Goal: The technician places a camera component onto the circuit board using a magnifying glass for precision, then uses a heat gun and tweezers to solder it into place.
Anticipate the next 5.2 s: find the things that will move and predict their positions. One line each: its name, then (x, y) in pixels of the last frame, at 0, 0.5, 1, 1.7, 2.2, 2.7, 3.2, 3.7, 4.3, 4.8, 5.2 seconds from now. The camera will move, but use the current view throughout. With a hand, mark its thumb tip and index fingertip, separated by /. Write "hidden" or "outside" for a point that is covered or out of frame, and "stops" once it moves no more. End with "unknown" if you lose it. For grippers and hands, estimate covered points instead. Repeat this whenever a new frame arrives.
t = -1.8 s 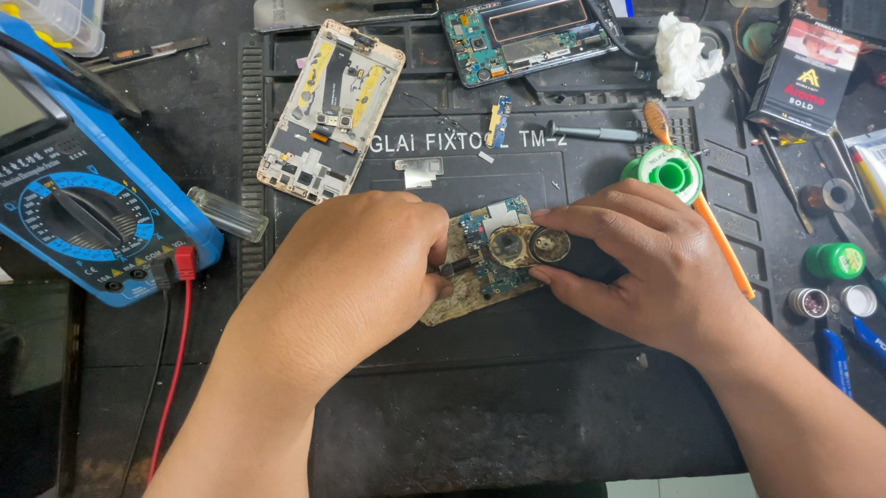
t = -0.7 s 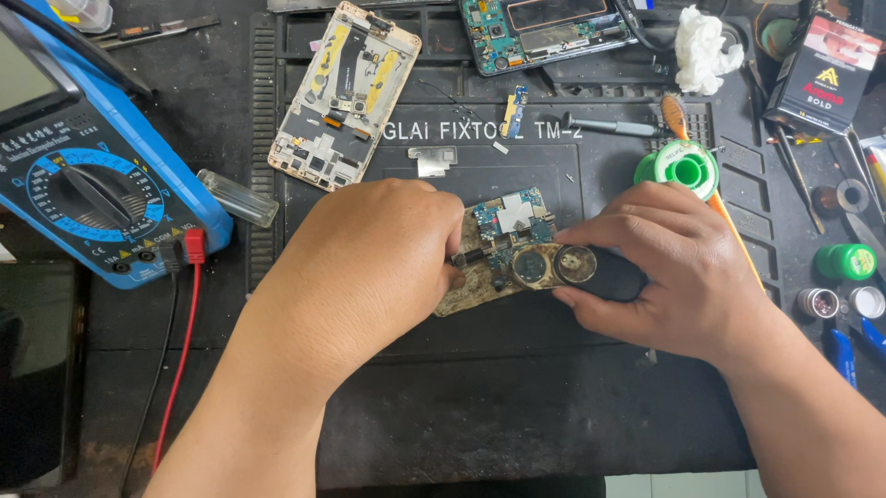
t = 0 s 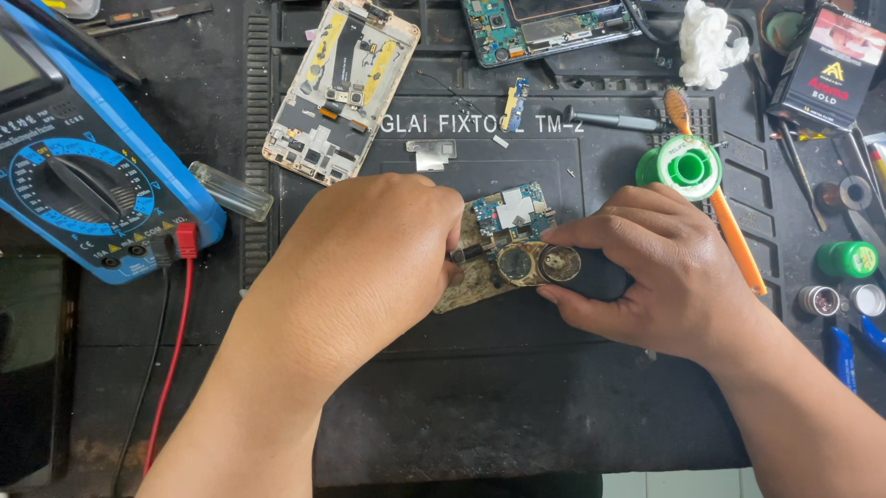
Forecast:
folding double-lens magnifying loupe: (559, 264) (561, 267) (561, 272) (567, 253) (561, 255) (565, 231) (568, 230) (570, 232) (564, 222) (562, 228) (567, 235)
left hand: (431, 268)/(425, 271) (433, 271)/(428, 269) (429, 269)/(427, 270) (410, 260)/(421, 270) stops
right hand: (539, 293)/(555, 245) (541, 296)/(557, 250) (544, 302)/(558, 256) (547, 280)/(560, 233) (542, 287)/(560, 238) (548, 260)/(560, 212) (551, 260)/(563, 210) (551, 262)/(567, 212) (546, 253)/(560, 204) (545, 258)/(558, 209) (551, 266)/(561, 216)

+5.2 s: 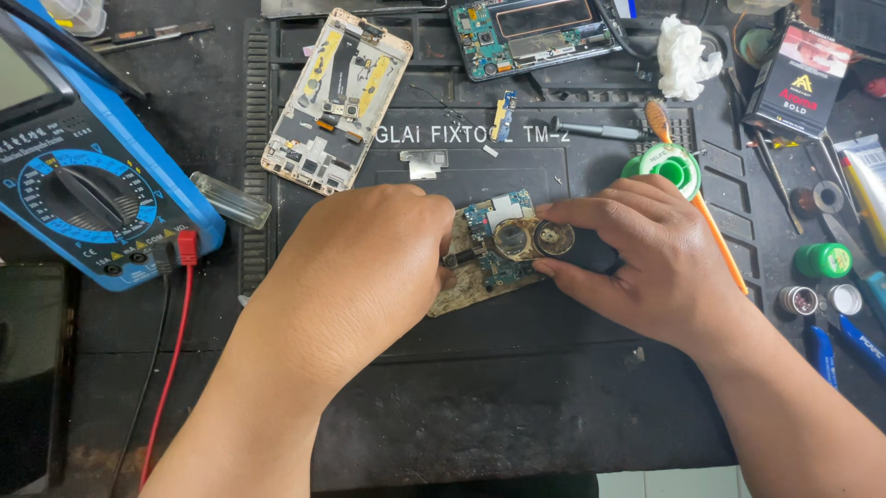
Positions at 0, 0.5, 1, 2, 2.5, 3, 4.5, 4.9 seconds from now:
folding double-lens magnifying loupe: (554, 238) (560, 237) (558, 232) (554, 268) (608, 231) (851, 329) (560, 227) (552, 229)
left hand: (407, 268)/(408, 275) (419, 271)/(414, 272) (401, 261)/(408, 273) (399, 263)/(409, 276) (417, 273)/(398, 282) (437, 286)/(425, 268) (432, 284)/(414, 269) (476, 259)/(473, 204)
right hand: (539, 268)/(548, 220) (548, 268)/(553, 220) (545, 259)/(553, 214) (541, 303)/(547, 256) (609, 269)/(606, 208) (753, 339)/(817, 321) (564, 269)/(550, 206) (548, 263)/(544, 213)

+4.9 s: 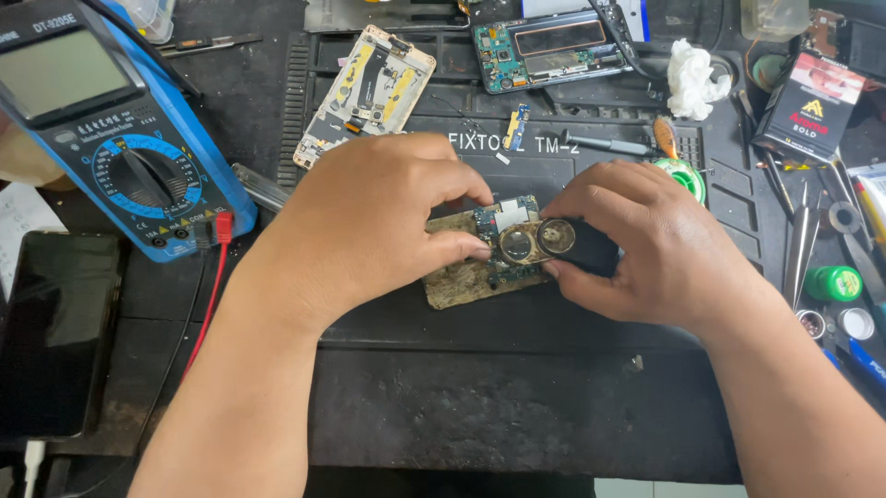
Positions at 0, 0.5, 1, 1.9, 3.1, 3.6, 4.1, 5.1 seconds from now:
left hand: (483, 261)/(484, 210) (495, 265)/(502, 220) (492, 261)/(498, 244) (451, 301)/(468, 198) (453, 298)/(469, 215) stops

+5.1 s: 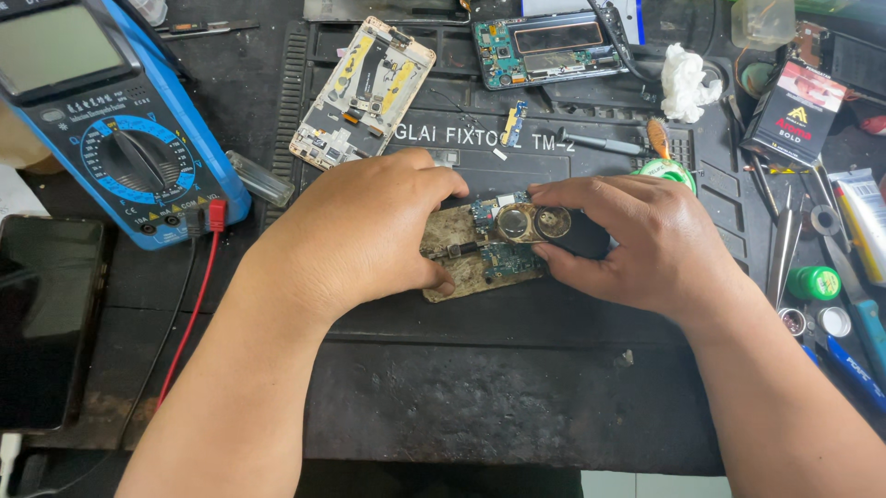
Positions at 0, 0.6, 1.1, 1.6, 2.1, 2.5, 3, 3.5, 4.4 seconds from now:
folding double-lens magnifying loupe: (551, 223) (548, 235) (545, 246) (544, 242) (537, 243) (529, 230) (535, 251) (551, 238) (550, 245)
blue circuit board in a metal clamp holder: (480, 248) (479, 242) (497, 242) (497, 244) (476, 247) (460, 247) (463, 245) (468, 245) (483, 240)
right hand: (540, 250)/(541, 206) (536, 262)/(537, 224) (532, 271)/(534, 233) (530, 272)/(531, 229) (522, 269)/(528, 229) (518, 255)/(521, 219) (520, 274)/(524, 237) (540, 267)/(545, 224) (539, 273)/(546, 227)

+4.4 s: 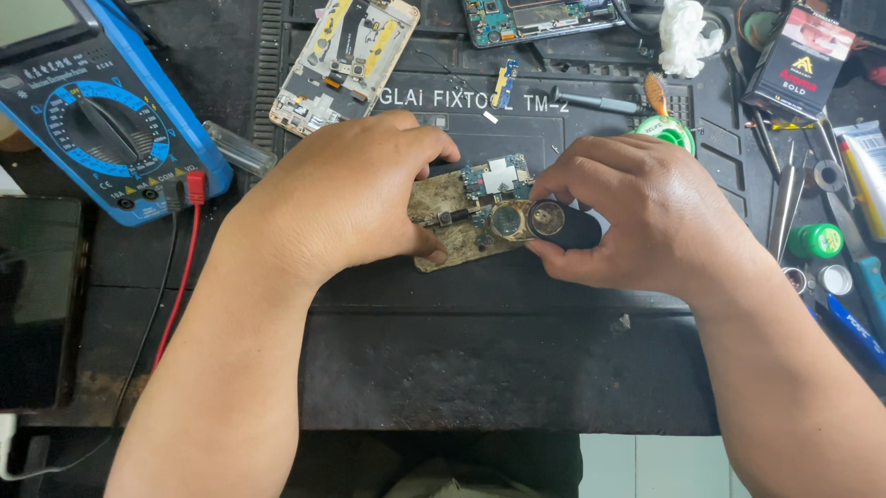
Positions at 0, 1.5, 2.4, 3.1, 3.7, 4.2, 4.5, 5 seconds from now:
folding double-lens magnifying loupe: (545, 219) (753, 72) (745, 127) stops
metal tweezers: (786, 205) (786, 205) (786, 205) (786, 205) (786, 205) (786, 205) (777, 198) (831, 154)
blue circuit board in a metal clamp holder: (472, 213) (469, 241) (657, 329) (548, 317) (511, 236) (487, 222) (489, 232) (489, 232)
left hand: (435, 261)/(454, 170) (430, 257)/(451, 131) (413, 171)/(424, 122) (454, 274)/(435, 211) (418, 227)/(421, 204) (419, 222)/(416, 201) (424, 200)/(406, 202) (475, 206)/(439, 181)
right hand: (535, 248)/(541, 201) (748, 110)/(759, 62) outside/(695, 301) outside/(694, 478) (597, 436)/(652, 414) (614, 445)/(655, 414) (762, 241)/(786, 262) (821, 206)/(837, 215)

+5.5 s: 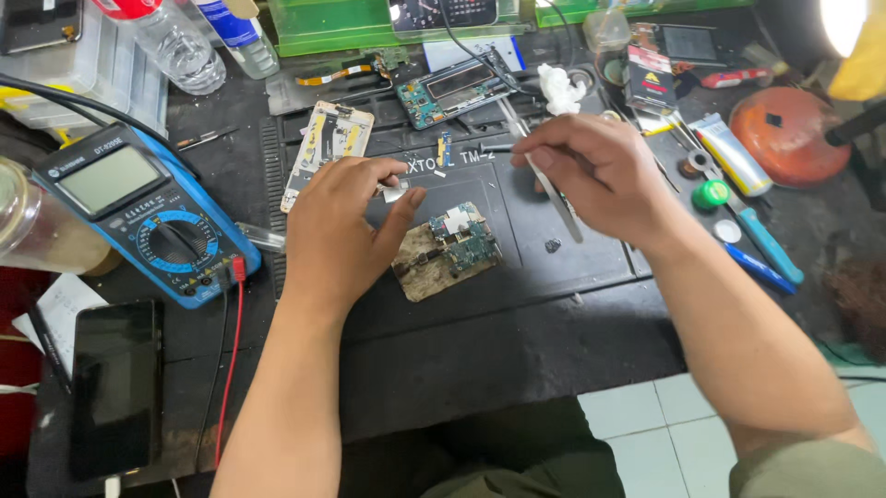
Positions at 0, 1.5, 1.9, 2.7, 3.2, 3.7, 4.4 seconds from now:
metal tweezers: (543, 173) (547, 242) (544, 250) (532, 264) (531, 257) (551, 197) (555, 204)
left hand: (418, 199)/(406, 180) (442, 199)/(420, 168) (442, 198)/(417, 169) (443, 201)/(418, 173) (441, 200)/(417, 171) (443, 213)/(437, 185) (440, 209)/(431, 178)
right hand: (537, 156)/(522, 156) (495, 259)/(508, 240) (490, 256)/(502, 241) (486, 262)/(507, 256) (487, 262)/(499, 256) (508, 203)/(533, 206) (506, 222)/(522, 215)

